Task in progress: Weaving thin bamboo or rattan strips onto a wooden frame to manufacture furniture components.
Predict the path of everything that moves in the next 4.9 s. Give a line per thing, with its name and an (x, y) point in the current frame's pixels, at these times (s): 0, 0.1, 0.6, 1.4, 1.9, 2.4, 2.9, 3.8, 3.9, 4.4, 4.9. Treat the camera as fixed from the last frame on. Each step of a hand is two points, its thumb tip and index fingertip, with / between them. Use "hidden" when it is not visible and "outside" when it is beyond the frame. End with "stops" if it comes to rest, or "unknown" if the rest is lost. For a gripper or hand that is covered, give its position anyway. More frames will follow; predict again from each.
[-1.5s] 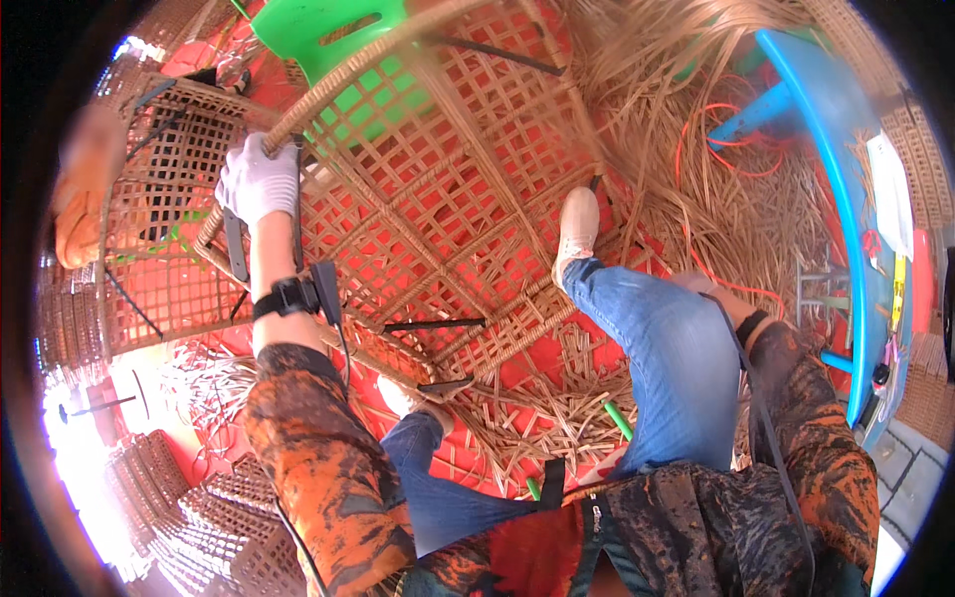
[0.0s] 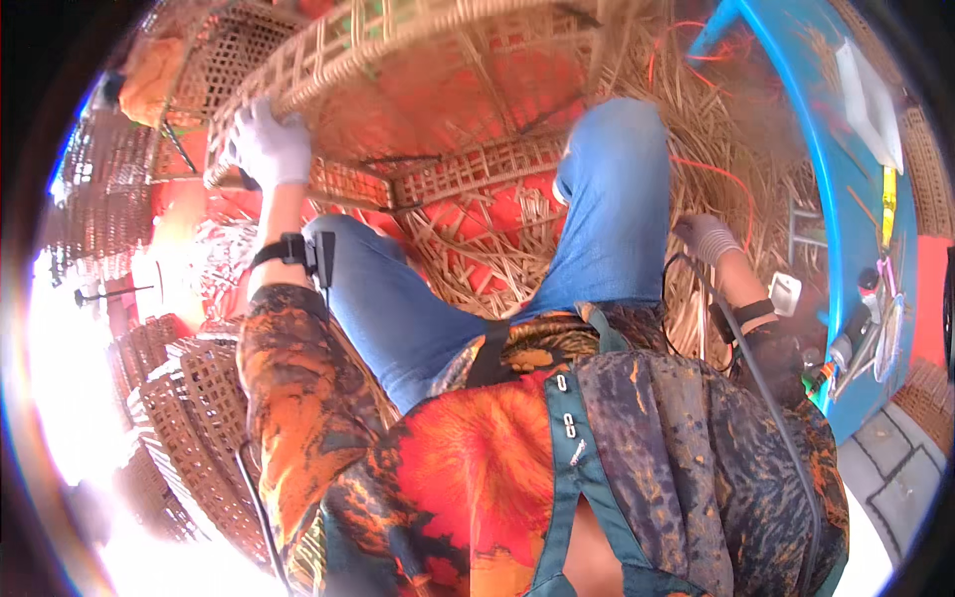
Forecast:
woven rattan furniture frame: (418, 97) (414, 86) (422, 75) (426, 72) (415, 80) (421, 70) stops
long thin rattan strips: hidden hidden hidden hidden hidden (567, 93) (556, 110) (536, 137) (540, 149) (512, 186) (499, 162)
left hand: (286, 114)/(264, 101) (287, 125)/(264, 112) (287, 134)/(270, 118) (297, 126)/(278, 110) (285, 134)/(264, 119) (359, 131)/(347, 115) (498, 38)/(507, 47) (531, 109)/(544, 117) (540, 127)/(552, 137) (435, 49)/(436, 43) (450, 63)/(449, 53)
right hand: (678, 228)/(683, 227) (686, 181)/(691, 180) (511, 31)/(511, 28) (475, 19)/(475, 13) (483, 49)/(489, 50) (596, 139)/(603, 144) (649, 245)/(648, 249) (555, 70)/(542, 50) (517, 58)/(486, 43) (480, 75)/(462, 68) (517, 72)/(495, 64)

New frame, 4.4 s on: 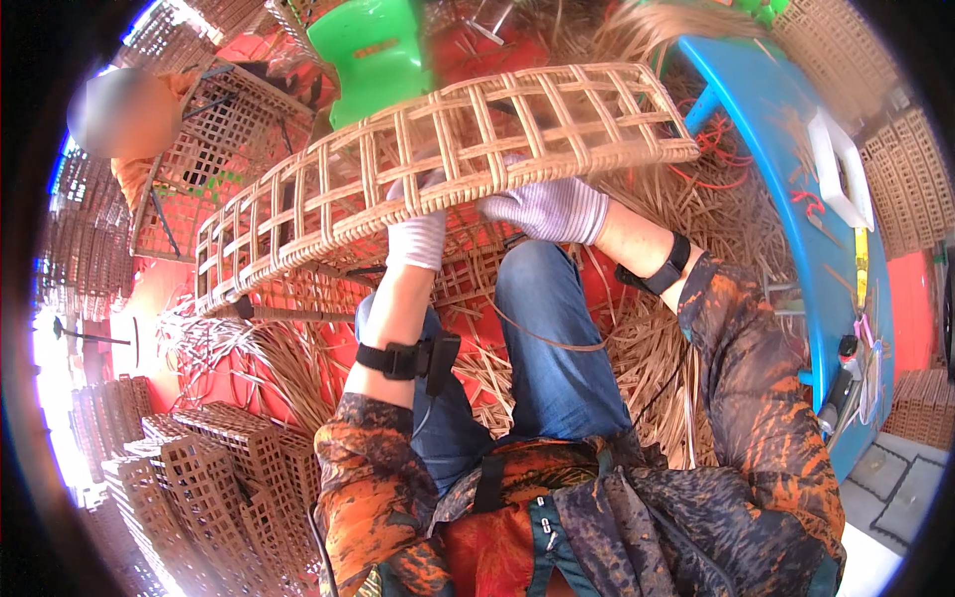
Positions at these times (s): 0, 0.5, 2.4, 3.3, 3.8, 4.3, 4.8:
long thin rattan strips: (522, 331) (511, 309) (504, 318) hidden hidden (621, 315) (715, 296)
left hand: (445, 172)/(444, 162) (459, 189)/(456, 174) (451, 196)/(446, 173) (471, 165)/(474, 176) (478, 198)/(494, 215) (503, 201)/(513, 219) (484, 202)/(496, 207)
right hand: (494, 212)/(476, 203) (531, 210)/(508, 198) (505, 241)/(496, 226) (726, 318)/(731, 300) (524, 286)/(531, 261) (786, 429)/(797, 423) unknown

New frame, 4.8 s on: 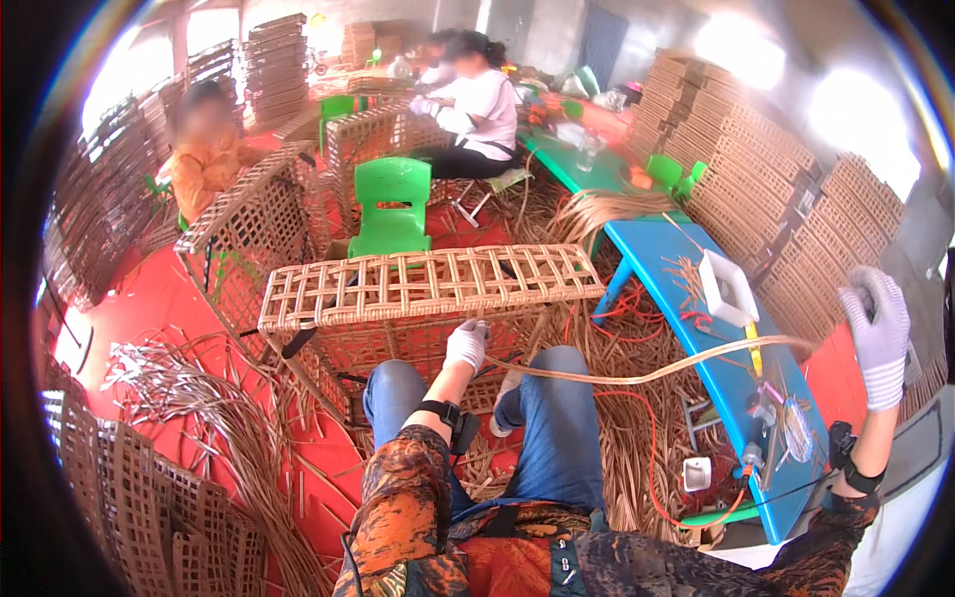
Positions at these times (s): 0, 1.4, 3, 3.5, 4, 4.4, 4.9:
long thin rattan strips: (634, 379) (529, 410) (540, 409) (503, 347) (522, 366) (523, 369) (530, 370)
left hand: (481, 323)/(487, 329) (473, 349)/(471, 350) (489, 346)/(494, 354) (506, 353)/(512, 360) (458, 284)/(454, 274) (464, 283)/(458, 274) (473, 284)/(465, 275)
right hand: (854, 299)/(861, 288) (846, 218)/(856, 201) (559, 370)/(545, 361) (496, 299)/(488, 292) (497, 299)/(492, 295) (501, 304)/(497, 304) (506, 296)/(500, 297)

